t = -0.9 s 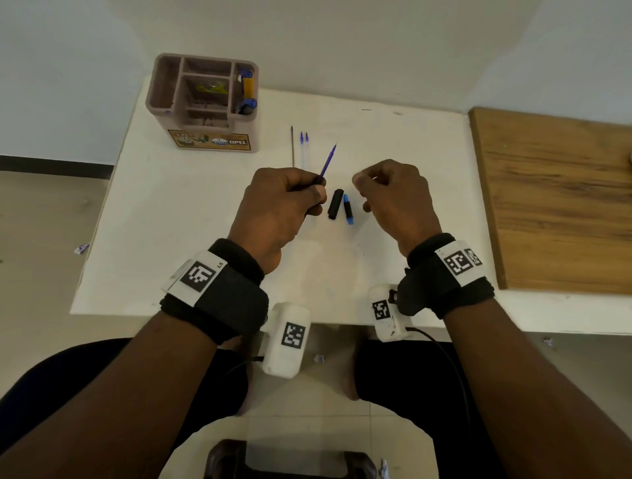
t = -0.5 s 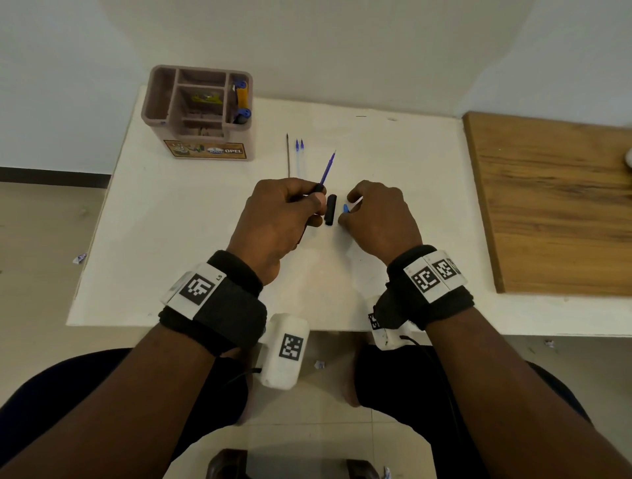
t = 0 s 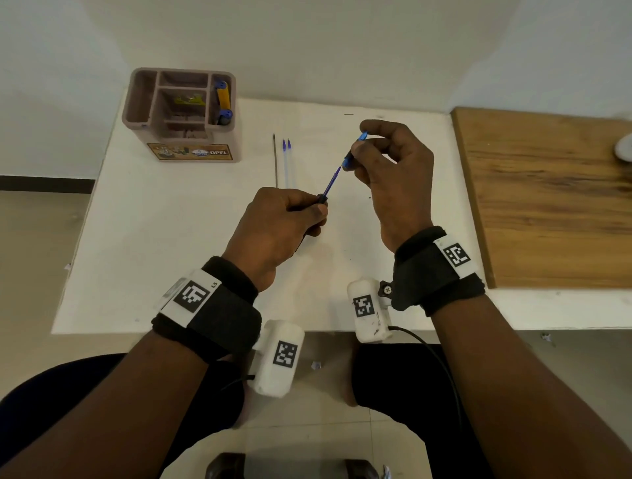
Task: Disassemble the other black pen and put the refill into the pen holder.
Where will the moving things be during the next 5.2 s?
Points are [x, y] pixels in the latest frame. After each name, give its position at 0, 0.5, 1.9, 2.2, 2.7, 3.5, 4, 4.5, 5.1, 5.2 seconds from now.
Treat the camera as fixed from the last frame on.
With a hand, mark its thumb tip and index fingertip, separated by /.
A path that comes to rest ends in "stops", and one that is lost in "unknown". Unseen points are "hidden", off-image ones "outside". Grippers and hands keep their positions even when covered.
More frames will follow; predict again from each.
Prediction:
black pen barrel with blue refill: [318, 202] [316, 202] [309, 192] [309, 191] [311, 193] [306, 187] [305, 185] [305, 185] [300, 190] [292, 186]
black pen grip with blue tip: [354, 151] [336, 164] [323, 167] [322, 169] [323, 176] [317, 168] [315, 167] [315, 170] [310, 175] [302, 171]
left hand: [322, 201]/[324, 200] [321, 194]/[326, 195] [313, 192]/[317, 185] [315, 190]/[318, 185] [316, 191]/[320, 186] [311, 184]/[317, 180] [310, 184]/[316, 178] [309, 183]/[312, 178] [302, 188]/[307, 184] [295, 186]/[299, 182]
right hand: [364, 147]/[364, 130] [344, 160]/[342, 143] [344, 139]/[330, 155] [327, 158]/[330, 170] [324, 154]/[332, 167] [329, 153]/[322, 156] [322, 154]/[321, 163] [328, 153]/[321, 156] [313, 155]/[311, 169] [318, 146]/[312, 162]

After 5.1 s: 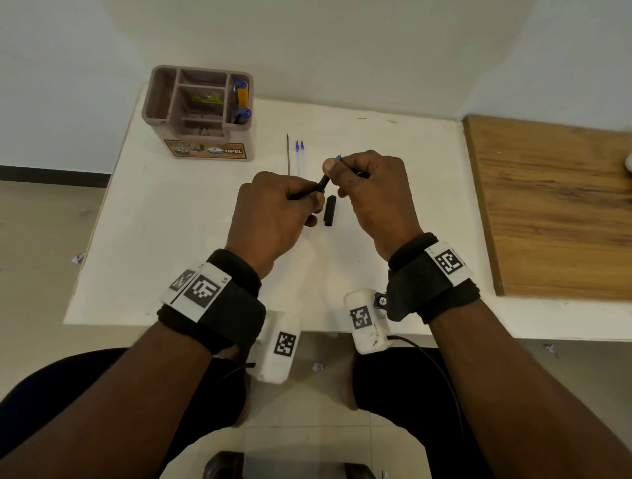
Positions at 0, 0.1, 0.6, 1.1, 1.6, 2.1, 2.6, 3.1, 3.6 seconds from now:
black pen barrel with blue refill: [314, 191] [307, 187] [291, 191] [301, 197] [325, 191] [323, 187] [288, 160] [252, 45] [236, 96]
black pen grip with blue tip: [327, 176] [319, 172] [303, 173] [314, 178] hidden hidden hidden hidden hidden
black pen cap: [330, 210] [330, 210] [321, 203] [344, 149] [342, 163] [336, 160] [300, 115] outside [234, 78]
left hand: [317, 189]/[322, 185] [310, 187]/[313, 183] [292, 193]/[298, 191] [302, 197]/[307, 198] [330, 187]/[334, 185] [322, 184]/[328, 184] [253, 158]/[265, 167] [232, 151]/[241, 158] [241, 154]/[246, 159]
right hand: [329, 157]/[326, 170] [334, 148]/[327, 164] [317, 208]/[321, 190] [348, 144]/[352, 133] [339, 161]/[342, 142] [331, 166]/[337, 141] [301, 135]/[313, 90] [269, 21]/outside [264, 85]/[262, 52]

